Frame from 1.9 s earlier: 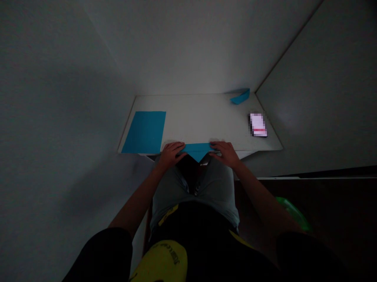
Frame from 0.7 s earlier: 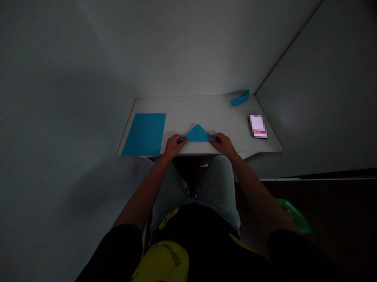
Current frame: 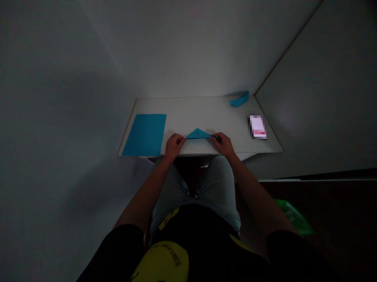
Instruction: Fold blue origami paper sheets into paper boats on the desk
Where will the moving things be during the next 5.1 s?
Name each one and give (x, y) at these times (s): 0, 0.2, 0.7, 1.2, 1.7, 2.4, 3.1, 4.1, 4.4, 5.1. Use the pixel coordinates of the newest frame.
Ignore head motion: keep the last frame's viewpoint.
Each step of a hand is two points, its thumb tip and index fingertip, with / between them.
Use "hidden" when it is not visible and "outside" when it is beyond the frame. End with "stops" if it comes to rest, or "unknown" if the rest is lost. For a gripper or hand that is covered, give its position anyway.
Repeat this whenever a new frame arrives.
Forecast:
blue origami paper: (199, 134) (199, 135) (198, 136) (199, 138) (190, 131) (197, 140) (199, 146) (199, 140) (196, 134) (195, 135)
left hand: (186, 139)/(183, 140) (187, 140)/(184, 142) (185, 140)/(184, 139) (189, 143)/(189, 135) (190, 144)/(184, 128) (190, 144)/(192, 140) (194, 146)/(197, 141) (194, 142)/(194, 140) (192, 137)/(190, 134) (197, 145)/(195, 135)
right hand: (210, 137)/(211, 137) (211, 137)/(211, 137) (209, 138)/(211, 136) (207, 140)/(209, 137) (194, 139)/(197, 130) (206, 144)/(203, 141) (203, 149)/(200, 141) (207, 136)/(205, 135) (200, 135)/(203, 128) (195, 139)/(194, 131)

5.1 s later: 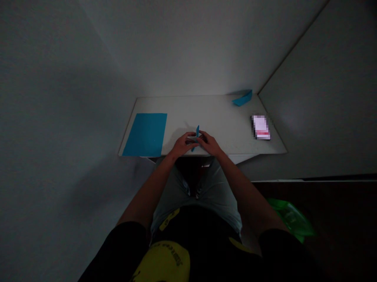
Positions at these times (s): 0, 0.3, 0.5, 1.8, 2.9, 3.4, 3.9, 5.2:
blue origami paper: (197, 135) (196, 135) (196, 136) (196, 141) (197, 133) (197, 135) (196, 137) (255, 102)
left hand: (198, 145)/(196, 135) (196, 144)/(196, 134) (196, 143)/(195, 133) (193, 137)/(192, 136) (186, 130)/(184, 134) (193, 137)/(189, 133) (184, 128)/(185, 136) (162, 151)/(156, 142)
right hand: (196, 139)/(195, 131) (195, 141)/(195, 131) (196, 141)/(196, 130) (199, 138)/(199, 134) (207, 130)/(209, 132) (206, 133)/(211, 132) (209, 137)/(210, 135) (243, 109)/(244, 110)

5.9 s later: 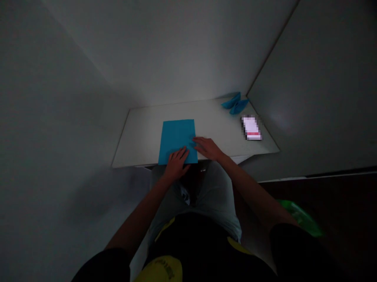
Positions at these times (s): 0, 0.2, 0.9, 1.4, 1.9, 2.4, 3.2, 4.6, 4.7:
blue origami paper: (178, 141) (187, 142) (191, 150) (191, 140) (191, 140) (190, 148) (190, 148) (191, 143) (191, 142)
left hand: (189, 165)/(190, 150) (194, 173)/(192, 150) (171, 162)/(180, 154) (177, 147)/(176, 146) (188, 149)/(188, 141) (182, 163)/(184, 149) (182, 154)/(183, 146) (193, 152)/(192, 146) (190, 151)/(192, 145)
right hand: (195, 147)/(191, 140) (197, 155)/(193, 146) (211, 161)/(199, 152) (204, 142)/(205, 136) (197, 149)/(197, 140) (202, 152)/(201, 149) (199, 146)/(197, 142) stops

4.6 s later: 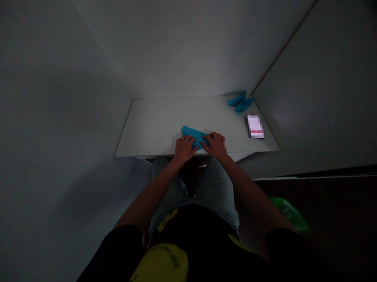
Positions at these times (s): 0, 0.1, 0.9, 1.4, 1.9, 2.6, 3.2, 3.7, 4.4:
blue origami paper: (197, 137) (197, 136) (193, 140) (192, 142) (192, 144) (193, 146) (193, 139) (193, 146) (194, 151)
left hand: (197, 146)/(196, 140) (194, 145)/(197, 139) (192, 155)/(190, 143) (185, 150)/(186, 149) (182, 143)/(183, 141) (187, 156)/(190, 146) (180, 136)/(179, 133) (182, 145)/(182, 141) (182, 151)/(183, 145)
right hand: (202, 142)/(204, 137) (203, 142)/(204, 138) (194, 147)/(196, 141) (198, 151)/(197, 143) (201, 141)/(198, 136) (203, 156)/(197, 146) (205, 136)/(206, 130) (204, 145)/(200, 141) (208, 149)/(205, 144)

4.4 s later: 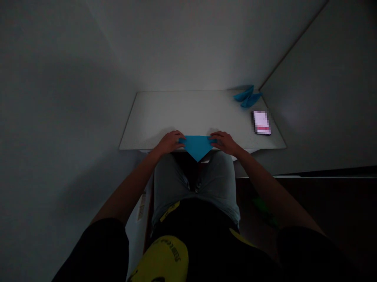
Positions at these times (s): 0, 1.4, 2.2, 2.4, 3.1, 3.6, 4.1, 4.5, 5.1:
blue origami paper: (197, 146) (198, 149) (196, 130) (197, 130) (195, 131) (190, 135) (196, 138) (197, 141) (199, 132)
left hand: (185, 146)/(186, 140) (185, 150)/(187, 146) (188, 137)/(185, 133) (188, 136)/(185, 132) (191, 137)/(189, 137) (188, 140)/(184, 127) (187, 137)/(188, 131) (193, 147)/(196, 137) (191, 132)/(193, 128)
right hand: (211, 144)/(208, 139) (212, 151)/(209, 145) (210, 135)/(210, 132) (209, 135)/(210, 131) (201, 124)/(196, 120) (198, 140)/(193, 133) (204, 136)/(203, 132) (199, 146)/(198, 135) (207, 129)/(206, 128)

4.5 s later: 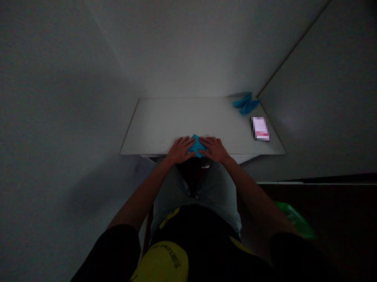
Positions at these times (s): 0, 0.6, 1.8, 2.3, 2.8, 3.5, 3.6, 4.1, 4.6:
blue origami paper: (197, 146) (199, 138) (199, 138) (198, 137) (196, 136) (197, 137) (197, 138) (198, 131) (194, 135)
left hand: (193, 152)/(197, 142) (192, 137)/(194, 133) (198, 144)/(197, 135) (198, 145)/(198, 134) (195, 143)/(196, 132) (194, 139)/(192, 134) (193, 136)/(193, 136) (187, 130)/(186, 134) (193, 135)/(189, 136)
right hand: (200, 151)/(198, 140) (207, 135)/(206, 133) (196, 139)/(196, 131) (196, 140)/(196, 131) (195, 142)/(197, 131) (200, 138)/(201, 133) (200, 137)/(201, 136) (209, 130)/(211, 133) (202, 136)/(208, 132)

